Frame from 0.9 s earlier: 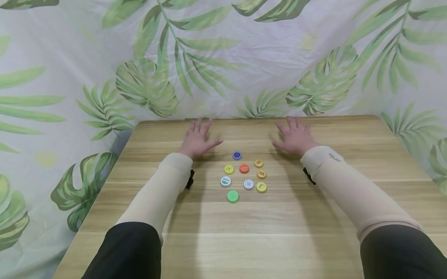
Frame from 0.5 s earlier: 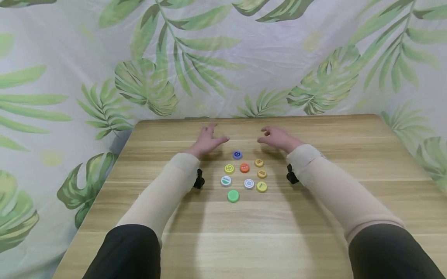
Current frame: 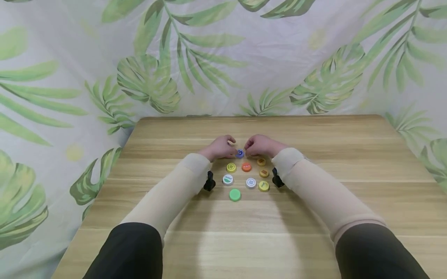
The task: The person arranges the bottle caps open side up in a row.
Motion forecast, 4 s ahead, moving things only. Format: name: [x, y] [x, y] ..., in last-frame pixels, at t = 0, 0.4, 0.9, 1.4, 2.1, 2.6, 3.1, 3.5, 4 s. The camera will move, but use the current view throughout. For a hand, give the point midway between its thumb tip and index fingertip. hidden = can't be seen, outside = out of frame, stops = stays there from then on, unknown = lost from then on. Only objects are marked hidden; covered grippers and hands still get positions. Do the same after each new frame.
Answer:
blue bottle cap: [240, 153] [240, 154] [232, 144] [222, 139] [215, 144] stops
left hand: [229, 148] [230, 152] [223, 141] [211, 135] [203, 141] [204, 144] [203, 144] [205, 144] [218, 162]
right hand: [237, 152] [235, 155] [227, 143] [215, 136] [211, 144] [210, 146] [211, 146] [216, 147] [224, 162]

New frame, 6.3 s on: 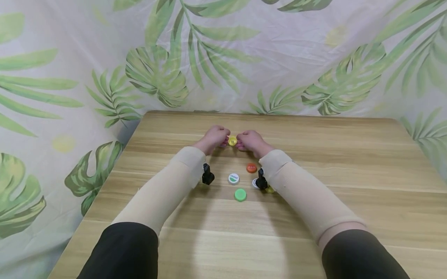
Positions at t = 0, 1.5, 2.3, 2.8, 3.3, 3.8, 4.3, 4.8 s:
red-orange bottle cap: [251, 167] [251, 167] [251, 167] [248, 166] [245, 158] [242, 144] [241, 137] [242, 138]
left hand: [222, 133] [209, 137] [237, 164] [236, 164] [236, 157] [232, 142] [230, 134] [231, 132]
right hand: [229, 137] [229, 139] [248, 165] [244, 168] [240, 160] [236, 144] [236, 134] [237, 136]

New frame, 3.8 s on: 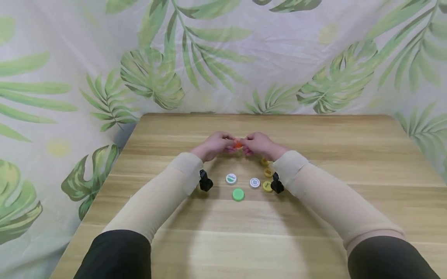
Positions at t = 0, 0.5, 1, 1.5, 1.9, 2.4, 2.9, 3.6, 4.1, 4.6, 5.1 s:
amber bottle cap: [265, 161] [265, 161] [265, 161] [265, 161] [265, 161] [265, 161] [265, 161] [265, 158] [257, 150] [253, 141] [245, 130]
left hand: [228, 142] [226, 134] [227, 133] [231, 138] [223, 132] [224, 136] [248, 150] [253, 160] [247, 153] [242, 139] [234, 128]
right hand: [232, 144] [232, 135] [234, 136] [236, 140] [233, 140] [235, 139] [259, 148] [259, 160] [251, 150] [243, 137] [240, 128]

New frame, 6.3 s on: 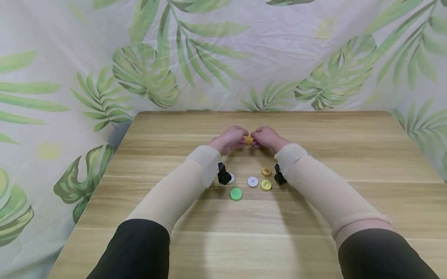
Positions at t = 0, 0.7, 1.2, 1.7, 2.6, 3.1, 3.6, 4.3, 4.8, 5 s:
white bottle cap with green logo: [231, 178] [231, 178] [231, 178] [231, 178] [241, 169] [238, 163] [240, 155] [243, 141] [249, 137] [250, 135]
left hand: [239, 134] [221, 128] [214, 148] [213, 175] [227, 169] [227, 162] [231, 158] [233, 141] [236, 135] [237, 133]
right hand: [242, 136] [238, 137] [238, 143] [233, 158] [236, 169] [234, 164] [233, 155] [238, 140] [244, 135] [246, 132]

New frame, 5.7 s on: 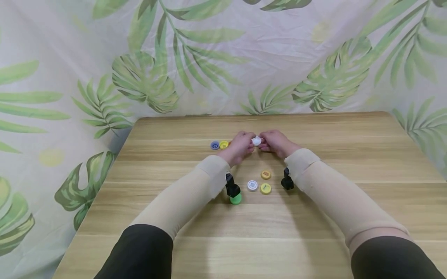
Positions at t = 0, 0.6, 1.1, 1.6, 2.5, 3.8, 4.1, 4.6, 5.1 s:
amber bottle cap: [265, 175] [265, 175] [265, 175] [265, 175] [265, 169] [260, 137] [262, 138] [265, 143] [261, 143]
left hand: [246, 136] [233, 127] [228, 131] [243, 154] [254, 166] [247, 133] [248, 129] [252, 133] [229, 144]
right hand: [249, 138] [248, 139] [245, 140] [253, 147] [259, 170] [254, 135] [257, 136] [258, 140] [254, 140]

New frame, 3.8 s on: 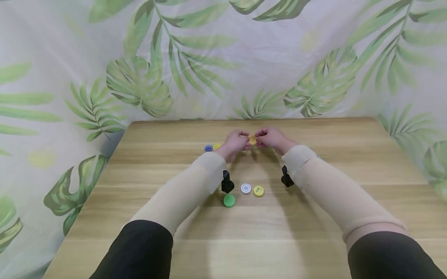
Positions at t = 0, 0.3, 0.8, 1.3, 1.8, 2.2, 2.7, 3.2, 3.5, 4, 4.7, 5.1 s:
green bottle cap: [229, 200] [229, 200] [229, 200] [229, 200] [229, 199] [228, 174] [244, 161] [245, 150] [249, 141] [255, 139] [264, 141] [268, 145]
left hand: [240, 136] [241, 132] [245, 137] [223, 147] [219, 189] [222, 173] [236, 162] [235, 147] [236, 137] [241, 133] [253, 135] [256, 138]
right hand: [247, 139] [250, 140] [252, 143] [247, 143] [250, 143] [251, 147] [238, 163] [238, 151] [244, 138] [251, 134] [258, 135] [260, 139]

